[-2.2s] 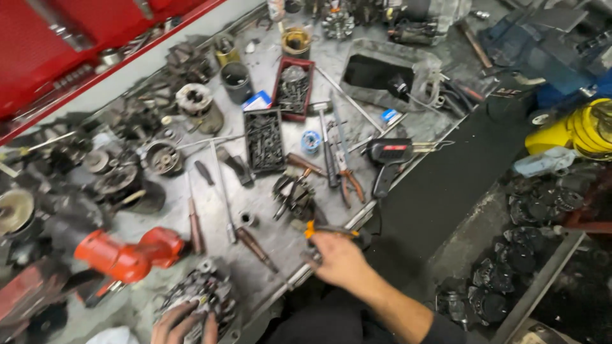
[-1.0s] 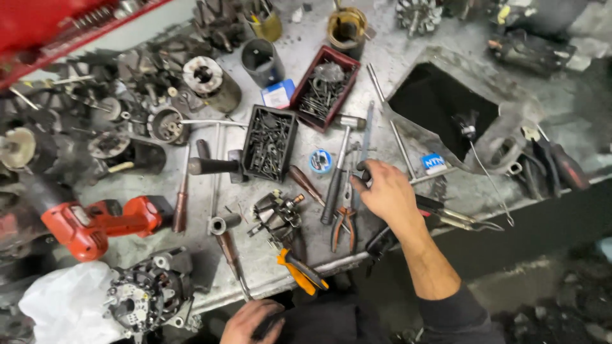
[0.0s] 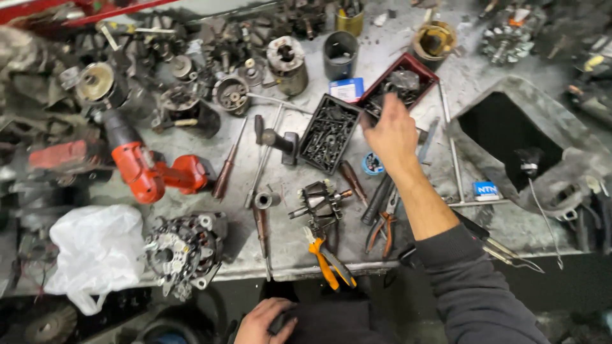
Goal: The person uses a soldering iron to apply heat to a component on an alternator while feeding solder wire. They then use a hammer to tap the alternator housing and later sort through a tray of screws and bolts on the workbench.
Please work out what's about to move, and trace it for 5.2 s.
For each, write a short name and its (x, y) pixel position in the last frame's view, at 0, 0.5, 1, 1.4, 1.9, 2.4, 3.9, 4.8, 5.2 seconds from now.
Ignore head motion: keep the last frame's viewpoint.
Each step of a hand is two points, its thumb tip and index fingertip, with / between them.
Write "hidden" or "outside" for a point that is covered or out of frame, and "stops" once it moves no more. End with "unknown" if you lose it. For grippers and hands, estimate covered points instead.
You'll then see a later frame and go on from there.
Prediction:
black tray of screws and bolts: (330, 134) (330, 134) (330, 134) (330, 134) (334, 132) (336, 131) (309, 202) (136, 272) (130, 271)
left hand: (293, 321)/(291, 305) (293, 327)/(290, 310) (267, 331)/(266, 316) (225, 328)/(225, 312) (226, 318)/(227, 303) (235, 303)/(231, 289) (151, 338)/(156, 293) (102, 286)/(126, 267) (88, 289)/(91, 274)
right hand: (367, 113)/(394, 98) (319, 168)/(327, 147) (324, 169)/(312, 158) (323, 155)/(314, 145) (319, 168)/(316, 144) (339, 159)/(322, 138) (329, 255)/(296, 236) (110, 324)/(104, 318) (126, 318)/(115, 307)

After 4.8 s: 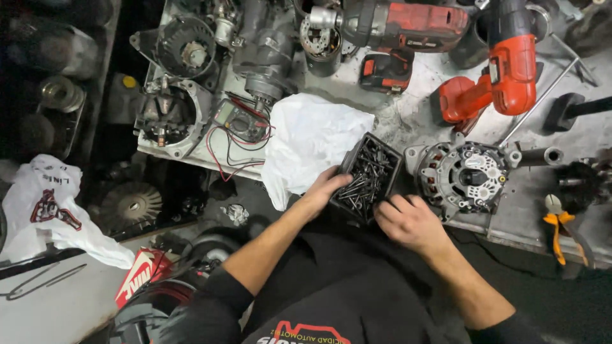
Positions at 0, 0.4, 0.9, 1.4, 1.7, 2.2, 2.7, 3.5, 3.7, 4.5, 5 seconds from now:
black tray of screws and bolts: (365, 178) (372, 174) (376, 176) (376, 167) (373, 166) (372, 163) (377, 160) stops
left hand: (348, 177)/(343, 167) (356, 176)/(347, 160) (363, 209)/(391, 169) (364, 188)/(382, 165) (364, 184)/(383, 160) (364, 199)/(365, 189) (369, 210)/(359, 187) (365, 190)/(370, 180) (367, 189)/(374, 180) (371, 185)/(370, 182) (375, 184)/(371, 180)
right hand: (386, 222)/(380, 213) (384, 222)/(380, 206) (382, 217)/(393, 205) (380, 218)/(393, 214) (380, 208)/(392, 209) (391, 203)/(402, 206) (383, 214)/(392, 207) (378, 217)/(388, 213) (376, 218)/(385, 214) stops

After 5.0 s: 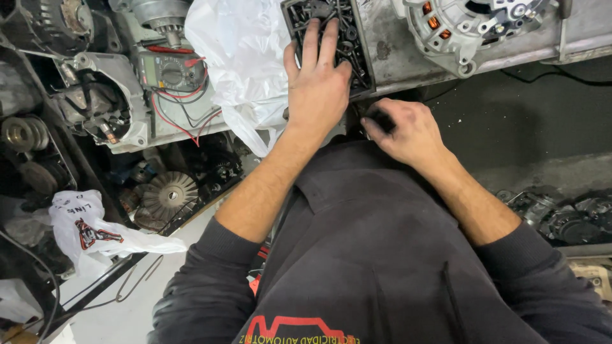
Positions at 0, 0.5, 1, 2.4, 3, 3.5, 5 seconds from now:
small metal screw: hidden hidden hidden (344, 112) hidden hidden (361, 134)
left hand: (346, 78)/(339, 77) (342, 78)/(336, 74) (344, 80)/(336, 81) (341, 118)/(339, 103) (332, 88)/(334, 69) (344, 88)/(342, 94) (351, 125)/(357, 130)
right hand: (364, 124)/(374, 111) (368, 122)/(377, 111) (368, 121)/(377, 110) (350, 128)/(352, 112) (356, 147)/(361, 130) (360, 147)/(363, 132) (361, 142)/(362, 128)

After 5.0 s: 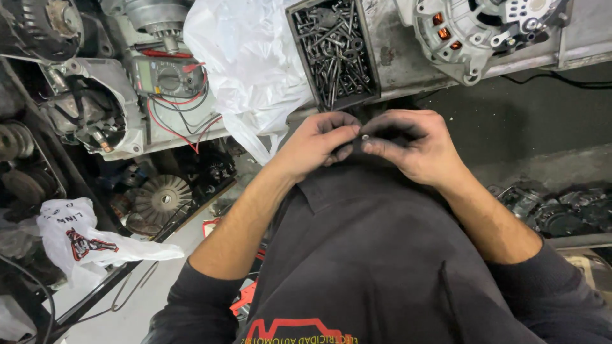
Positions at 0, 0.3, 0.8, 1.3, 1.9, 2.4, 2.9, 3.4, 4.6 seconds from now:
small metal screw: (365, 138) (366, 140) (370, 134) (372, 120) hidden hidden hidden hidden (360, 137)
left hand: (355, 128)/(361, 133) (356, 132)/(361, 138) (359, 142)/(364, 137) (363, 129)/(363, 124) (336, 100)/(340, 93) (346, 92)/(343, 97) (346, 83)/(343, 86) (347, 97)/(348, 100) (352, 140)/(355, 127)
right hand: (366, 146)/(368, 131) (367, 151)/(367, 137) (372, 142)/(371, 131) (377, 132)/(372, 118) (373, 138)/(371, 130) (377, 137)/(375, 130) (381, 136)/(378, 128) (379, 132)/(378, 112) (366, 135)/(359, 136)

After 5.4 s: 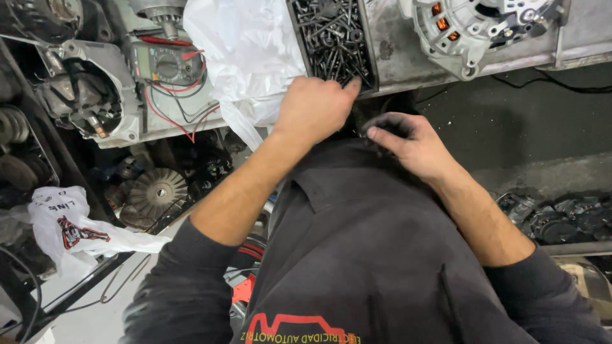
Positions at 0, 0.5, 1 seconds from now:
right hand: (371, 134)/(365, 133) (366, 138)/(364, 133) (372, 137)/(379, 104)

